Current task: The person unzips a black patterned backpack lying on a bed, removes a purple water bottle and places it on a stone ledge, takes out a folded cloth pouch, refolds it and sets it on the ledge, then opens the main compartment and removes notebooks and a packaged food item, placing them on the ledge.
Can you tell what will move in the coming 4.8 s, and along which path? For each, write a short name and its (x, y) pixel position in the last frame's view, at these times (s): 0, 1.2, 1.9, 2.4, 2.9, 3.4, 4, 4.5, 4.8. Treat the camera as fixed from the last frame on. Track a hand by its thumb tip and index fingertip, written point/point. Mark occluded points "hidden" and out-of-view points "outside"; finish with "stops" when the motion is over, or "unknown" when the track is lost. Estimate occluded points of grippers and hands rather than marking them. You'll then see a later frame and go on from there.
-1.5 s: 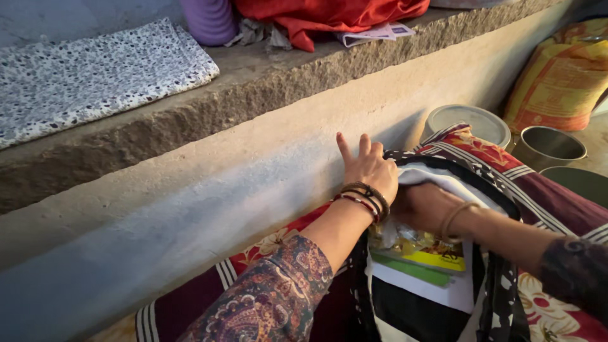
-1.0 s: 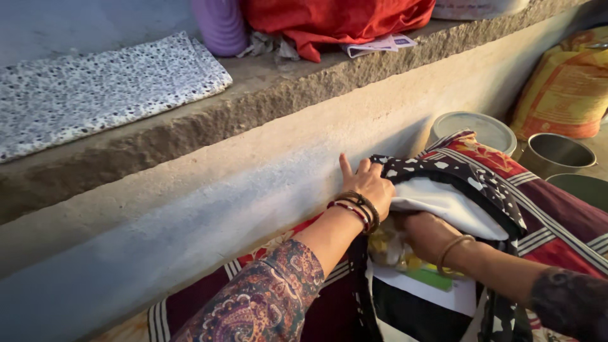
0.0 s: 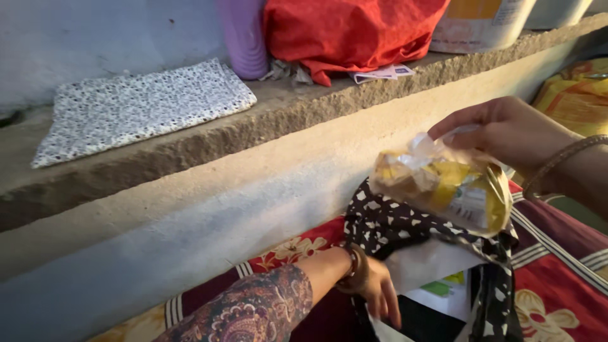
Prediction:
yellow rusk packet: (440, 188) (388, 230) (361, 281) (365, 277) (358, 276) (364, 279) (361, 287) (362, 274) (361, 273)
black patterned backpack: (432, 261) (423, 245) stops
left hand: (374, 314)/(395, 317) (360, 187)/(379, 200) (347, 257)/(334, 262) (344, 265)/(325, 235) (302, 249)/(298, 267) (330, 255)/(325, 243) (354, 265)/(320, 253) (361, 243)/(353, 213) (365, 241)/(359, 215)
right hand: (446, 140)/(433, 140) (382, 189)/(375, 185) (395, 265)/(396, 247) (407, 281)/(413, 281) (394, 267)/(393, 256) (378, 302)/(390, 285) (360, 285)/(349, 245) (350, 261)/(348, 201) (364, 254)/(361, 214)

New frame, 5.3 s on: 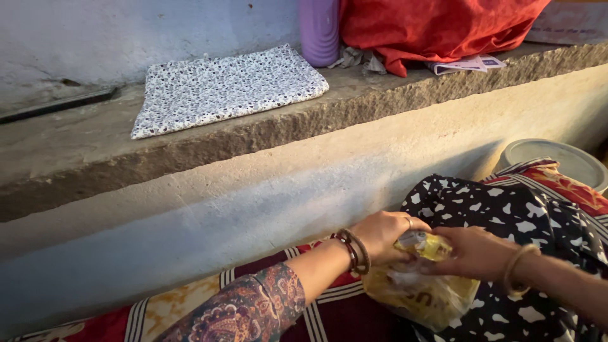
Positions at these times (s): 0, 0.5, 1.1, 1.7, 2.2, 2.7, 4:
yellow rusk packet: (421, 283) (408, 239) (439, 264) (463, 261) (458, 247) (462, 244) outside
left hand: (413, 264)/(431, 230) (416, 227)/(399, 238) (407, 243)/(398, 241) (432, 226)/(410, 244) (408, 196)/(415, 214) (408, 194)/(419, 209) outside
right hand: (421, 269)/(424, 244) (426, 263)/(439, 243) (448, 231)/(476, 221) (495, 239)/(482, 260) (508, 223)/(476, 235) (509, 211)/(484, 222) outside/(383, 16)

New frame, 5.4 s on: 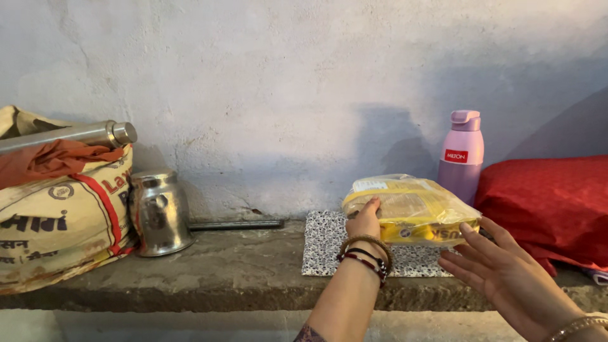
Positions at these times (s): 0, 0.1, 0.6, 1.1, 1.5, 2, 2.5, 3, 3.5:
yellow rusk packet: (410, 209) (411, 209) (409, 211) (408, 208) (400, 224) (409, 221) stops
left hand: (376, 196)/(372, 206) (375, 196)/(372, 205) (376, 203)/(374, 214) (379, 205)/(374, 210) (381, 223)/(356, 223) (399, 215)/(377, 199) (394, 210)/(391, 202) (393, 210)/(387, 202) (403, 213)/(383, 193)
right hand: (471, 226)/(480, 228) (470, 227)/(480, 229) (461, 223)/(473, 222) (450, 205)/(446, 207) (435, 238)/(449, 238) (442, 247)/(458, 237) (414, 218)/(414, 201) (405, 216)/(407, 205) (433, 264)/(437, 232)

